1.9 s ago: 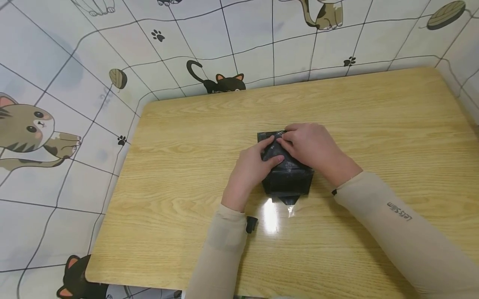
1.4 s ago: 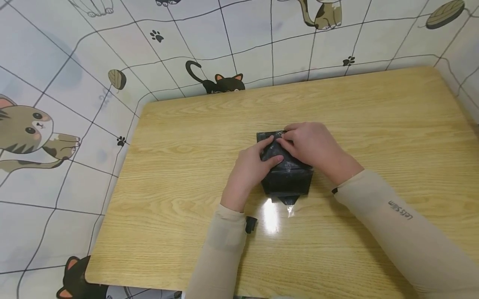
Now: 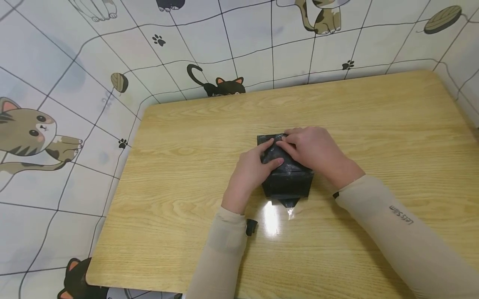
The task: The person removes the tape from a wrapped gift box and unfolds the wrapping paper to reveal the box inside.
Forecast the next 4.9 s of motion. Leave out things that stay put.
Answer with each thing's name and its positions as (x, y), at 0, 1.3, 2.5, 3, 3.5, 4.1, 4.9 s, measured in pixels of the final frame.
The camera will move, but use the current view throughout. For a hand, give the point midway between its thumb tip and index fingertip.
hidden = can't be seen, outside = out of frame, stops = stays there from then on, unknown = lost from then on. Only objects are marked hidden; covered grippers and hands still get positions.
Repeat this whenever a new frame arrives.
right hand: (285, 142) (284, 144) (286, 138) (288, 134) (288, 131) (287, 118) (286, 126)

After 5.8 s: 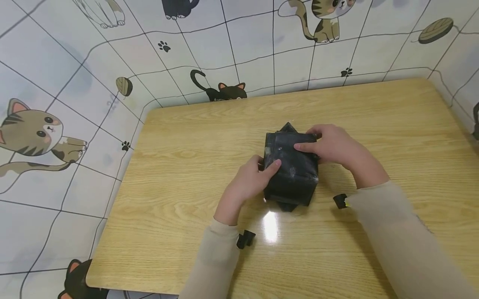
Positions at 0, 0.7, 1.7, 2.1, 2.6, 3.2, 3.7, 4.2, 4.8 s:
black wrapping paper: (290, 167) (283, 166) (288, 163) (288, 159) (291, 157) (297, 164) (299, 192) stops
left hand: (275, 162) (281, 143) (274, 147) (276, 145) (281, 140) (283, 161) (272, 211) (269, 177) (268, 131)
right hand: (304, 142) (311, 157) (306, 146) (304, 143) (307, 141) (318, 163) (334, 210) (324, 175) (312, 146)

